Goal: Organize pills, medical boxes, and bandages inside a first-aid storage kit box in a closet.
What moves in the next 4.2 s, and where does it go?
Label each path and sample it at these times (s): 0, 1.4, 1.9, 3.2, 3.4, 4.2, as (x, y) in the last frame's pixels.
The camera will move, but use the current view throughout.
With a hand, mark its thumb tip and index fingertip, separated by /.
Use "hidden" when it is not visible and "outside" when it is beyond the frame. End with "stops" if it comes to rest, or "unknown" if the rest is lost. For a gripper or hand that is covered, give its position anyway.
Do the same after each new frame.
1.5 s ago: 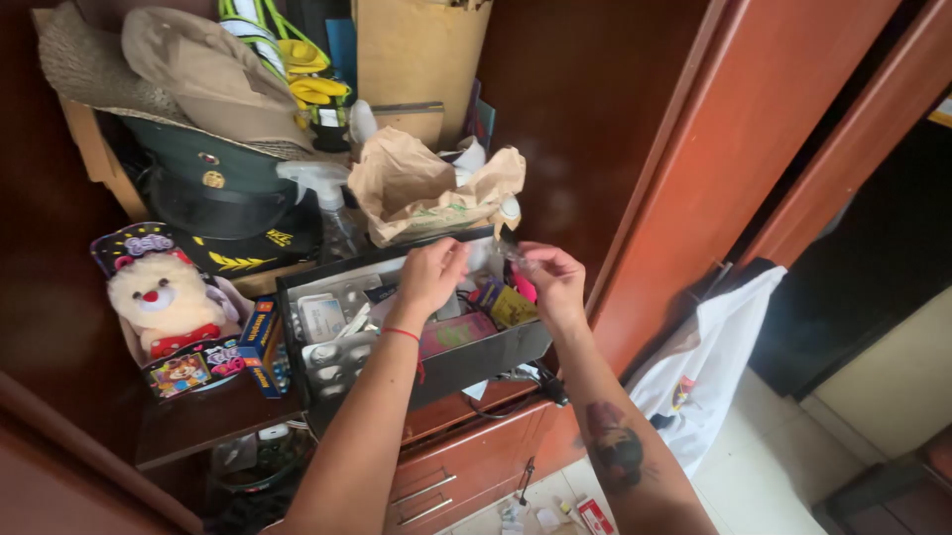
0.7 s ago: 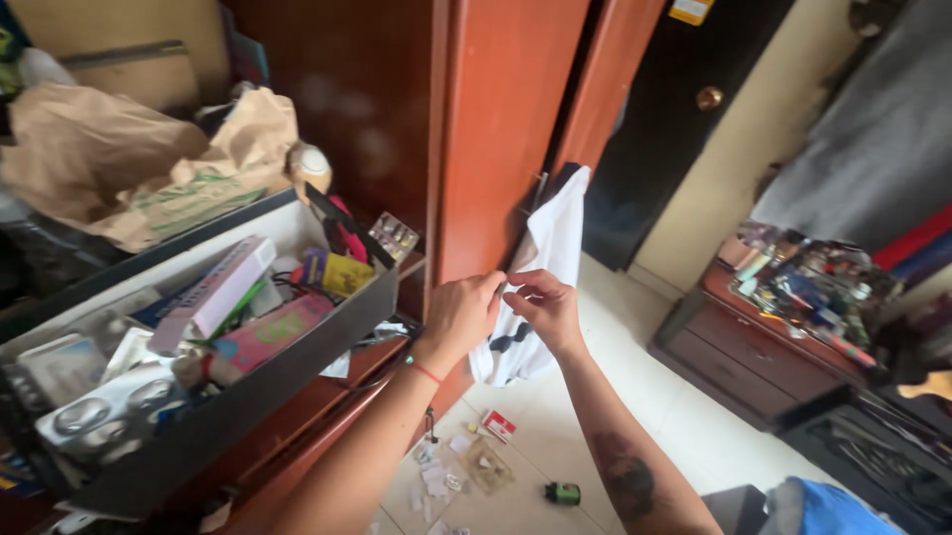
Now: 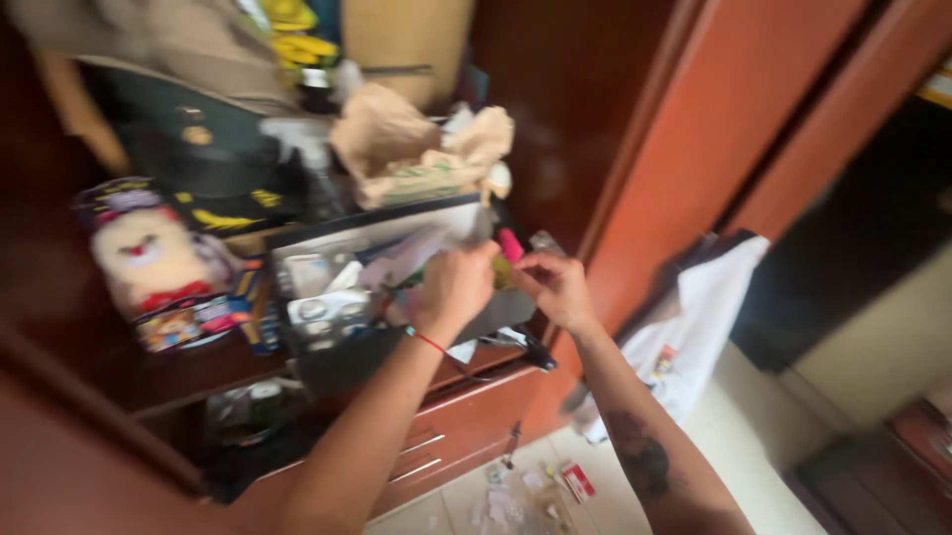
black cable: hidden (442, 253) (453, 216) (434, 241) (456, 250) (537, 63)
left hand: (487, 264)/(489, 260) (420, 261)/(422, 256) (395, 252)/(399, 236) (394, 209)/(389, 204) (408, 215)/(393, 210) (423, 246)/(422, 226)
right hand: (517, 275)/(516, 267) (449, 264)/(451, 253) (479, 182)/(474, 173) (532, 203)/(515, 187) (449, 217)/(438, 206) outside

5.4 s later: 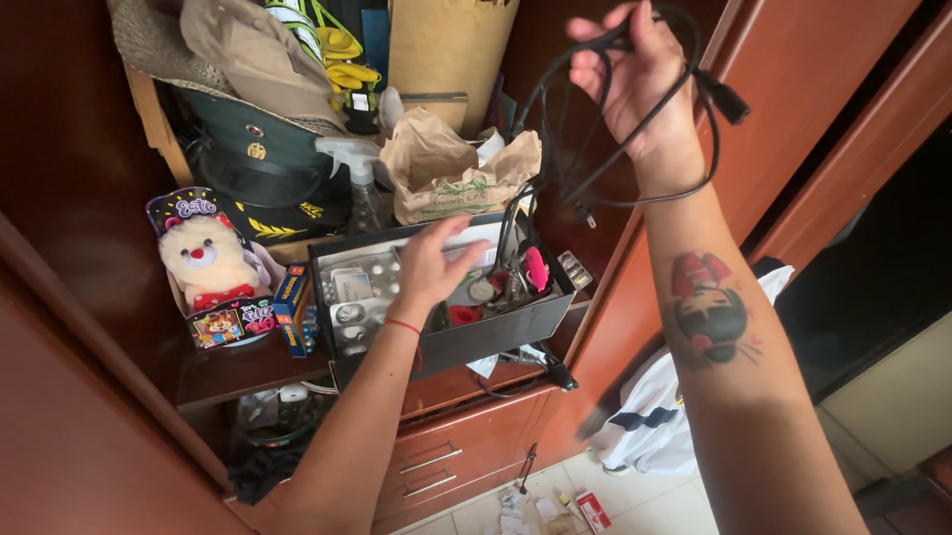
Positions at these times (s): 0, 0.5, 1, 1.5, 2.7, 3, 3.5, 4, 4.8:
black cable: (610, 111) (563, 162) (494, 237) (476, 253) (553, 171) (587, 156) (582, 168) (591, 204) (704, 250)
left hand: (484, 245)/(467, 220) (453, 207)/(456, 204) (475, 209)/(479, 203) (467, 228)/(466, 225) (487, 264)/(485, 247) (499, 251)/(496, 241) (529, 255)/(512, 238) (449, 205)/(437, 193) (583, 233)/(597, 210)
right hand: (653, 2)/(617, 21) (576, 130)/(576, 142) (479, 236)/(485, 232) (481, 249)/(455, 226) (556, 99)/(548, 126) (579, 70)/(571, 105) (573, 83)/(568, 122) (581, 142)/(592, 160) (724, 98)/(687, 129)

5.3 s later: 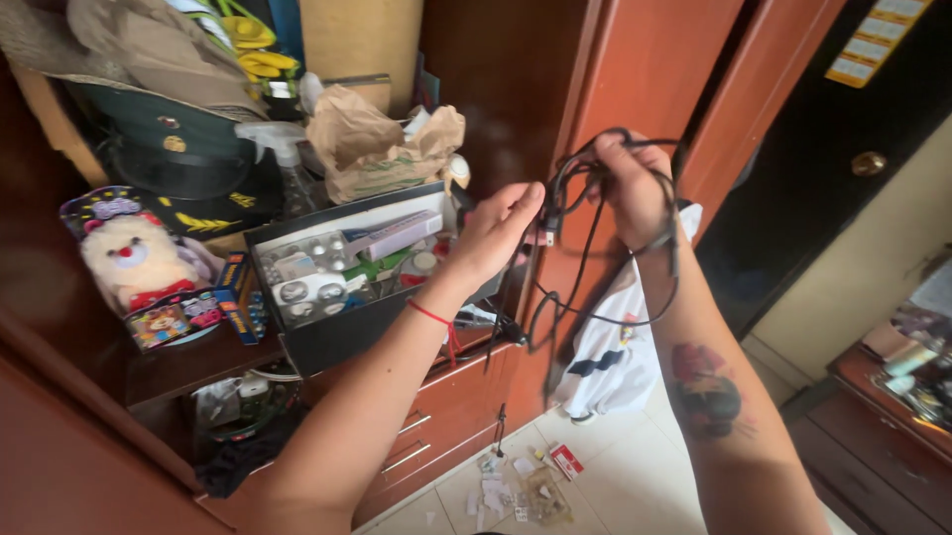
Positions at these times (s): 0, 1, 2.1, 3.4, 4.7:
black cable: (598, 208) (572, 472) stops
small round jar with white lid: (424, 263) (424, 263) hidden hidden (474, 253)
left hand: (541, 194)/(551, 205) (596, 278)/(596, 268) (382, 265)/(392, 256) (394, 301)/(399, 296) (483, 271)/(473, 238)
right hand: (606, 138)/(597, 149) (600, 293)/(589, 282) (425, 274)/(409, 263) (439, 284)/(427, 257) (482, 255)/(465, 232)

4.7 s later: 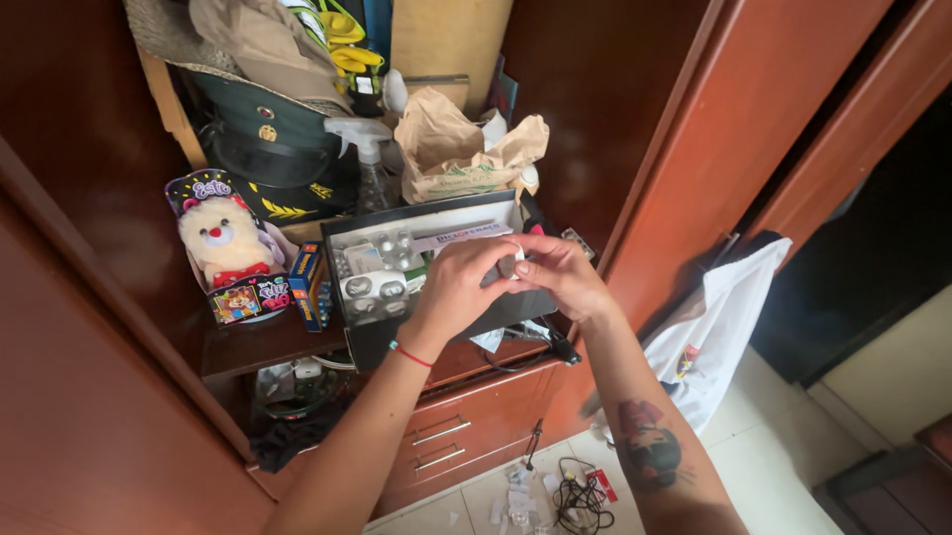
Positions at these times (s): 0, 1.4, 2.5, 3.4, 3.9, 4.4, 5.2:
small round jar with white lid: (512, 263) (528, 267) (520, 263) (531, 281) (534, 280) (535, 293) (536, 304)
left hand: (518, 282)/(511, 249) (526, 287)/(531, 247) (518, 286)/(526, 241) (526, 304)/(537, 262) (527, 306)/(534, 262) (523, 320)/(528, 282) (523, 320)/(533, 271)
right hand: (519, 266)/(506, 241) (529, 287)/(534, 246) (515, 279)/(520, 245) (544, 272)/(524, 257) (540, 286)/(525, 257) (537, 306)/(529, 279) (533, 333)/(537, 276)

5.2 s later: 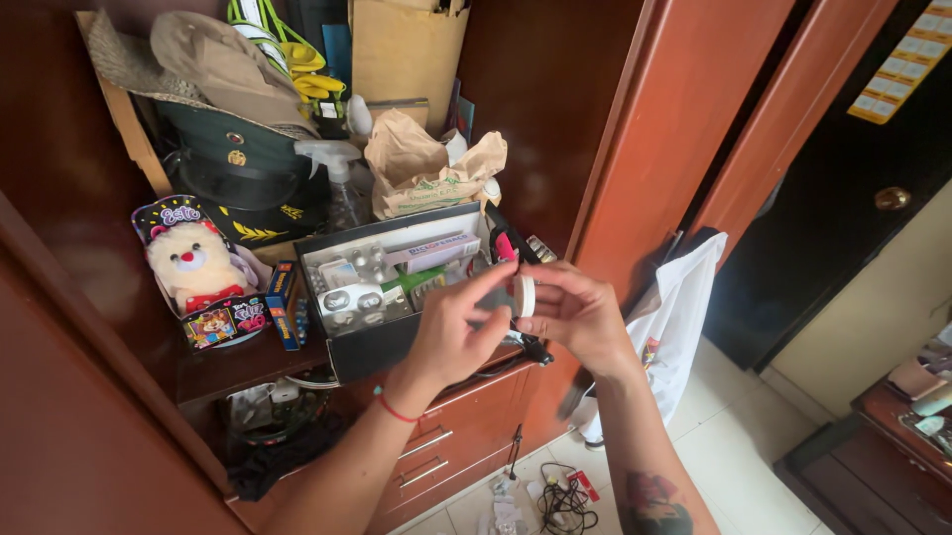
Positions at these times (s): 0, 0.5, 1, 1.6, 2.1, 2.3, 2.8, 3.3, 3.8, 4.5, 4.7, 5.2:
small round jar with white lid: (522, 296) (536, 307) (546, 307) (548, 313) (551, 318) (548, 317) (532, 299) (556, 284) (551, 263) hidden hidden hidden
white blister pack with a yellow pill: hidden hidden hidden hidden hidden hidden hidden hidden hidden hidden (483, 247) (495, 229)
left hand: (512, 312)/(517, 265) (536, 331)/(536, 285) (551, 333)/(547, 305) (553, 339)/(550, 310) (552, 338)/(549, 305) (551, 340)/(548, 307) (526, 335)/(524, 289) (480, 302)/(476, 288) (477, 290)/(476, 281) (476, 278)/(471, 277) (454, 256)/(456, 259) (442, 253)/(444, 244)
right hand: (521, 323)/(520, 271) (546, 319)/(535, 284) (546, 323)/(539, 290) (554, 324)/(538, 295) (551, 337)/(542, 299) (551, 334)/(538, 299) (521, 316)/(527, 291) (548, 292)/(562, 283) (540, 280)/(538, 260) (503, 264)/(492, 259) (500, 242)/(494, 228) (527, 257)/(518, 254)

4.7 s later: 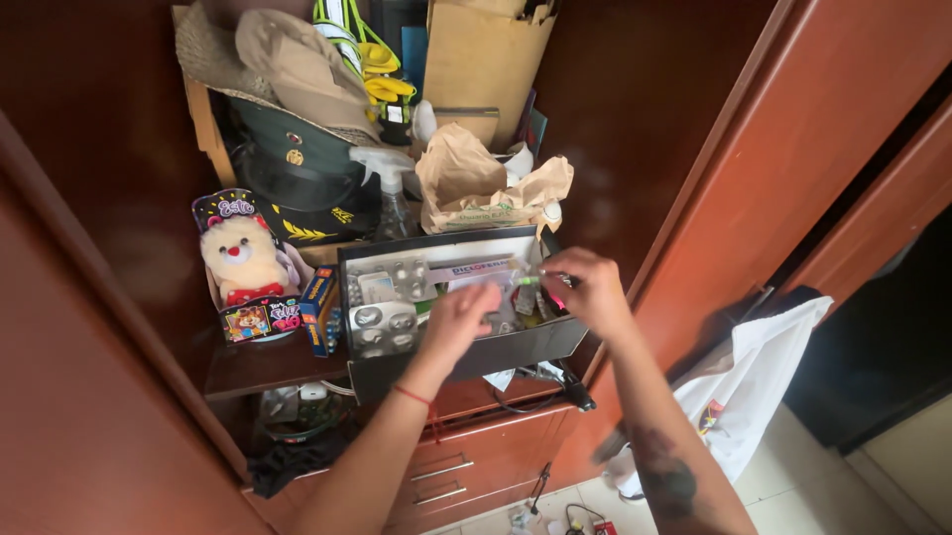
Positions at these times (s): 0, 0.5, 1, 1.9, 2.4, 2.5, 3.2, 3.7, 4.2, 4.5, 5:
flat pink card package: hidden (493, 280) (502, 284) (497, 269) (486, 271) (490, 273) (502, 277) (505, 279) (622, 286) (740, 340) (731, 355)
white blister pack with a yellow pill: (525, 285) (542, 273) (520, 280) (515, 270) (497, 272) (499, 274) (512, 278) (543, 268) (626, 308) (735, 369) hidden
left hand: (492, 289)/(495, 290) (480, 284)/(484, 274) (497, 327)/(505, 317) (497, 270)/(500, 260) (492, 276)/(489, 267) (494, 277)/(484, 269) (507, 280)/(487, 259) (513, 262)/(494, 251) (612, 295)/(616, 284) (732, 350)/(737, 339) (734, 348)/(733, 335)
right hand: (546, 283)/(541, 267) (573, 310)/(563, 306) (520, 320)/(530, 307) (588, 266)/(591, 256) (536, 314)/(525, 294) (532, 318)/(530, 299) (546, 253)/(537, 257) (556, 261)/(560, 263) (644, 303)/(647, 307) (752, 370)/(755, 372) (737, 373)/(736, 367)

